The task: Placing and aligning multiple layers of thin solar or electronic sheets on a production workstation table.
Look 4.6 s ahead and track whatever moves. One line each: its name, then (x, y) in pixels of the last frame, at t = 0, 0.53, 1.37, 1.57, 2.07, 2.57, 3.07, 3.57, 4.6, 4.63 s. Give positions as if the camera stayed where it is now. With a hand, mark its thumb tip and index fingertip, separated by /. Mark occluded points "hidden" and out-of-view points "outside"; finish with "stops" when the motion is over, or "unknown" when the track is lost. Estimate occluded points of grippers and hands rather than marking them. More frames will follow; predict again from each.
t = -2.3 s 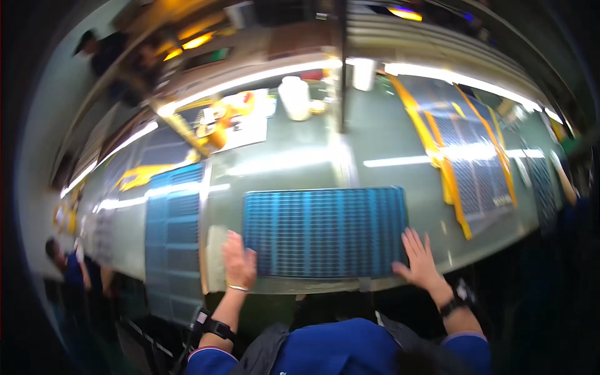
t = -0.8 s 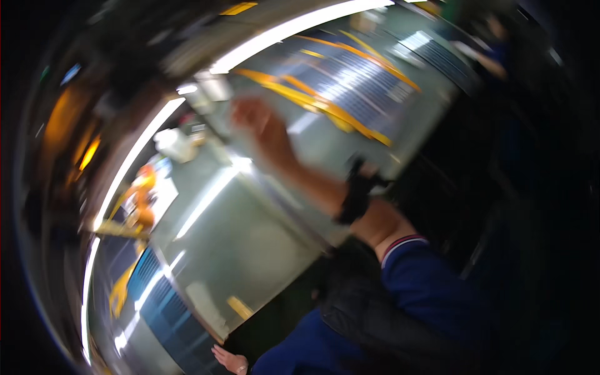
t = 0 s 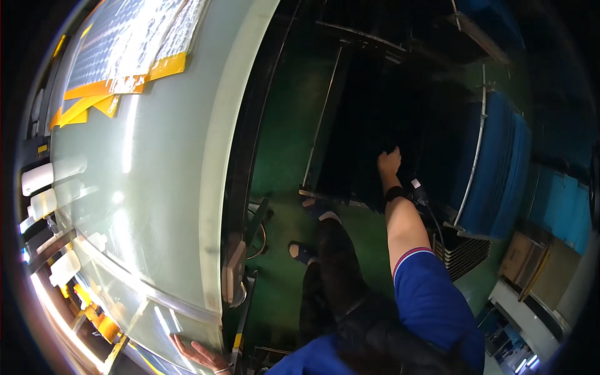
transparent black-patterned film: outside outside outside outside outside (211, 367) outside stops
plain blue board: hidden hidden (88, 161) (131, 281) (166, 269) (175, 278) (170, 295) (168, 307) (156, 289) (157, 288)
plain blue board: outside outside outside (212, 364) (212, 363) (213, 353) outside stops
left hand: (191, 343)/(173, 336) (194, 344)/(176, 338) outside outside outside outside outside outside outside outside
right hand: (383, 152)/(395, 147) (395, 144)/(399, 147) outside/(450, 351) (207, 362)/(189, 350) (207, 305)/(207, 305) (218, 324)/(218, 318) (209, 341)/(209, 336) (200, 353)/(198, 346) (206, 324)/(191, 332) (205, 321)/(191, 329)

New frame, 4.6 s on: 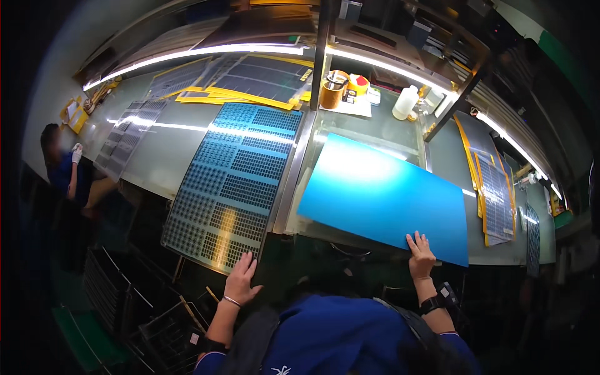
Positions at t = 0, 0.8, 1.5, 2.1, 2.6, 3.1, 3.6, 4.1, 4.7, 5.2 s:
transparent black-patterned film: (232, 178) (224, 193) (202, 119) (326, 222) (381, 207) (379, 194) (382, 203) (377, 197) (395, 203) (398, 201)
plain blue board: (387, 197) (381, 209) stops
left hand: (262, 286)/(257, 261) (245, 274)/(243, 270) (264, 210)/(253, 197) (232, 272)/(234, 261) (299, 209)/(303, 186) (292, 217)/(311, 206) unknown
right hand: (418, 248)/(409, 235) (289, 209)/(268, 185) (237, 136)/(222, 135) (341, 284)/(341, 272) (456, 264)/(457, 261) (465, 259)/(468, 255) (466, 258)/(468, 254) (463, 260)/(464, 255) (464, 213)/(465, 208) (456, 192)/(456, 187)

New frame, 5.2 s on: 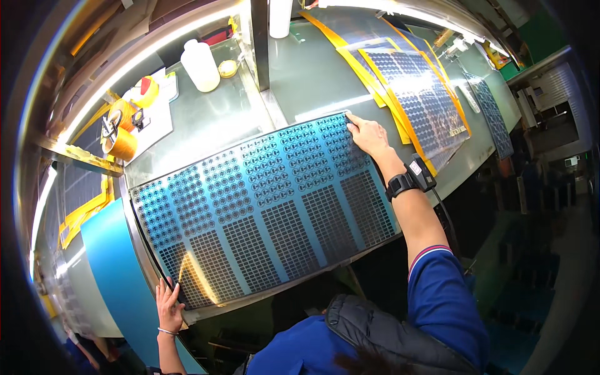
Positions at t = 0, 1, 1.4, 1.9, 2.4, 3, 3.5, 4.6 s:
transparent black-patterned film: (262, 208) (258, 217) (272, 211) (275, 221) (273, 228) (222, 329) (138, 252) (183, 313)
plain blue board: (262, 208) (262, 208) (262, 208) (276, 220) (275, 226) (324, 196) stops
plain blue board: (122, 281) (122, 281) (122, 281) (122, 281) (122, 281) (122, 281) (122, 281) (185, 279)
left hand: (181, 308)/(179, 285) (165, 216)/(150, 205) (148, 210)/(137, 201) (171, 231)/(152, 222) (217, 304)/(187, 284) (153, 359)/(150, 358) (179, 296)/(143, 276) (190, 367)/(187, 368)
right hand: (351, 124)/(349, 114) (346, 132)/(352, 115) (385, 230)/(388, 195) (372, 236)/(371, 205) (386, 190)/(394, 168) (460, 212)/(466, 204) (272, 260)/(264, 240) (233, 327)/(224, 322)

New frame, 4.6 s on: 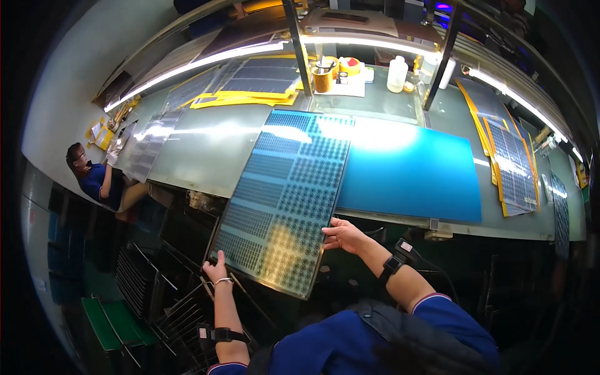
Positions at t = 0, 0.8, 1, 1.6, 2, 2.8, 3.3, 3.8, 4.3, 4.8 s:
transparent black-patterned film: (286, 197) (291, 174) (309, 165) (347, 171) (329, 158) (307, 150) (320, 84) (392, 173) (403, 154) (398, 149)
plain blue board: (286, 197) (323, 193) (375, 215) (493, 338) (487, 322) (469, 301) (458, 298) (454, 299) (453, 303) hidden
left hand: (224, 249)/(215, 250) (292, 214)/(294, 217) (242, 178)/(243, 183) (277, 173)/(279, 174) (264, 169)/(261, 169) (247, 158)/(240, 161) (193, 127)/(193, 119) (293, 190)/(304, 187) (320, 182)/(332, 179) (303, 178)/(316, 174)
right hand: (325, 227)/(318, 221) (346, 200)/(342, 192) (414, 220)/(412, 205) (474, 358)/(486, 357) (458, 329)/(466, 333) (451, 311)/(458, 312) (444, 295)/(446, 301) (442, 303)/(443, 314) (439, 308)/(447, 309) (455, 300)/(461, 311)

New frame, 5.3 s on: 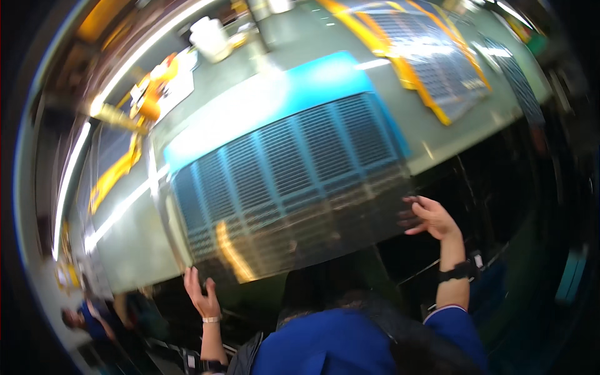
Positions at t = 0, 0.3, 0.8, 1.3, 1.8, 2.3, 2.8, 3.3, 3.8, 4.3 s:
transparent black-patterned film: (291, 187) (279, 210) (273, 162) (273, 166) (271, 172) (279, 154) (281, 153) (279, 156) (286, 154) (294, 168)
plain blue board: (281, 150) (281, 150) (281, 150) (281, 150) (281, 150) (281, 150) (281, 150) (281, 150) (281, 150) (295, 159)
left hand: (212, 280)/(195, 273) (215, 281)/(217, 275) (210, 247)/(204, 227) (209, 252)/(207, 229) (206, 255)/(205, 232) (205, 261)/(201, 236) (206, 261)/(202, 235) (212, 225)/(202, 208) (179, 163)/(172, 157) (182, 164)/(170, 157)
right hand: (422, 201)/(408, 200) (429, 191)/(429, 187) (442, 137)/(442, 132) (443, 137)/(441, 132) (410, 119)/(408, 105) (364, 68)/(362, 58) (364, 68)/(364, 60) (368, 72)/(370, 59) (378, 119)/(385, 84) (398, 170)/(398, 133)

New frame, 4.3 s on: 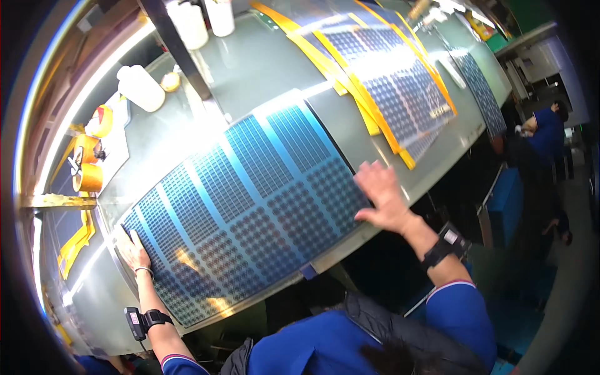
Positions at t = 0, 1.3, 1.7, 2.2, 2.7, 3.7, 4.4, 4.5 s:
transparent black-patterned film: (244, 211) (246, 282) hidden hidden hidden hidden hidden hidden
plain blue board: (244, 211) (244, 254) outside hidden hidden hidden hidden hidden
left hand: (132, 230)/(119, 224) (128, 331)/(126, 323) unknown
right hand: (354, 219)/(351, 181) (373, 243)/(356, 245) (386, 118)/(390, 107) unknown

